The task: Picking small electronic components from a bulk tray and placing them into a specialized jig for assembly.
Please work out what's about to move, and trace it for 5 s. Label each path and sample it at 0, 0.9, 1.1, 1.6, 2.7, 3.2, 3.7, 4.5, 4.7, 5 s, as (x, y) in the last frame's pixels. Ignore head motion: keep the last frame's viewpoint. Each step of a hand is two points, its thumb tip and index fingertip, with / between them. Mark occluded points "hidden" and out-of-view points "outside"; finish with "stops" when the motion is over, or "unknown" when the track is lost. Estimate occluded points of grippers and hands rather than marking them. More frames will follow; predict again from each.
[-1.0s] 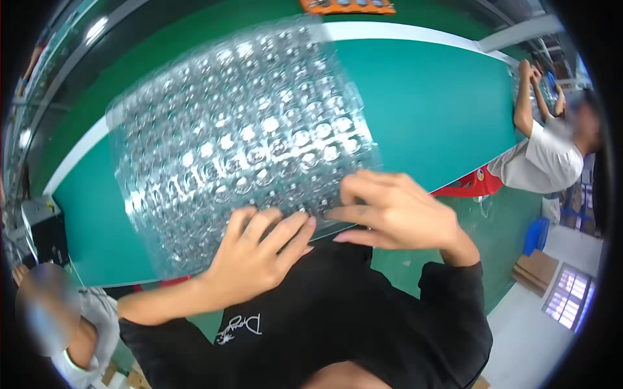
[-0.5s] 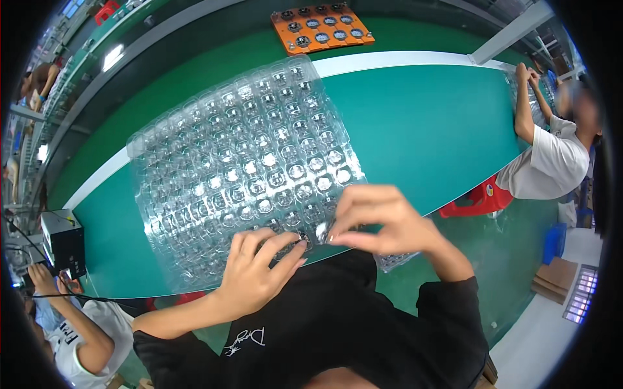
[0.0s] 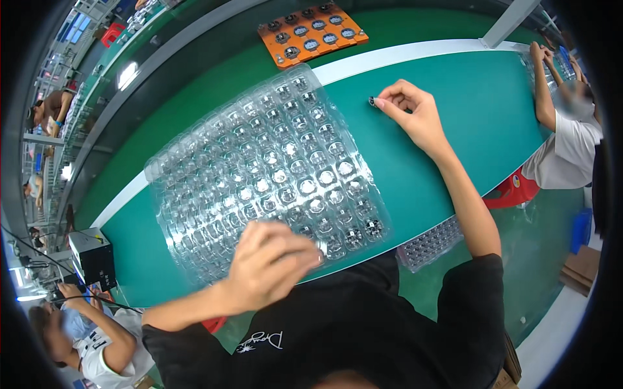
small round black component: (373, 101) (362, 100) (354, 102) (289, 64) (224, 83) (163, 125) stops
small round black component: (295, 154) (279, 38) (272, 42) (260, 45) (216, 70) stops
small round black component: (374, 230) (374, 230) (374, 230) (374, 230) (374, 230) (374, 230) (370, 227) (380, 227) (373, 158) (232, 60)
left hand: (304, 258)/(308, 252) (281, 32)/(275, 30) (274, 34)/(268, 31) (268, 40)/(263, 35) (233, 82)/(228, 78) (224, 89)/(220, 85) (206, 85)/(203, 76) (362, 251)/(353, 240) (317, 182)/(312, 172) (201, 72)/(197, 69)
right hand: (378, 104)/(380, 103) (374, 105)/(378, 105) (376, 103)/(380, 103) (337, 56)/(339, 55) (254, 69)/(251, 64) (279, 56)/(281, 49) (379, 240)/(372, 223) (389, 236)/(386, 225) (386, 164)/(389, 161) (237, 56)/(244, 53)

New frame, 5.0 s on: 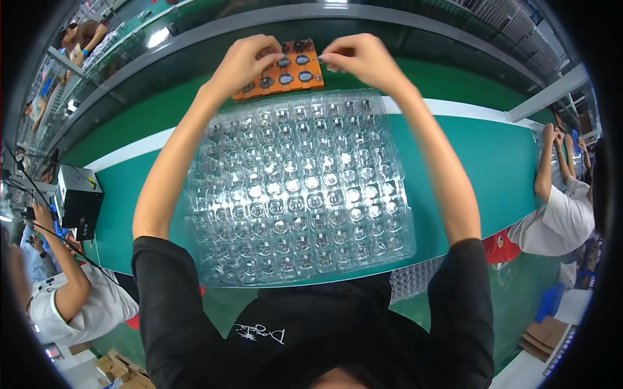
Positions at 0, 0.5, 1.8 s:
small round black component: (320, 59) (295, 62) (264, 66)
small round black component: hidden (275, 65) (247, 70)
left hand: (281, 56)/(276, 51) (276, 60)/(275, 56) (193, 206)/(190, 187)
right hand: (324, 58)/(327, 58) (293, 58)/(295, 55) (398, 172)/(403, 170)

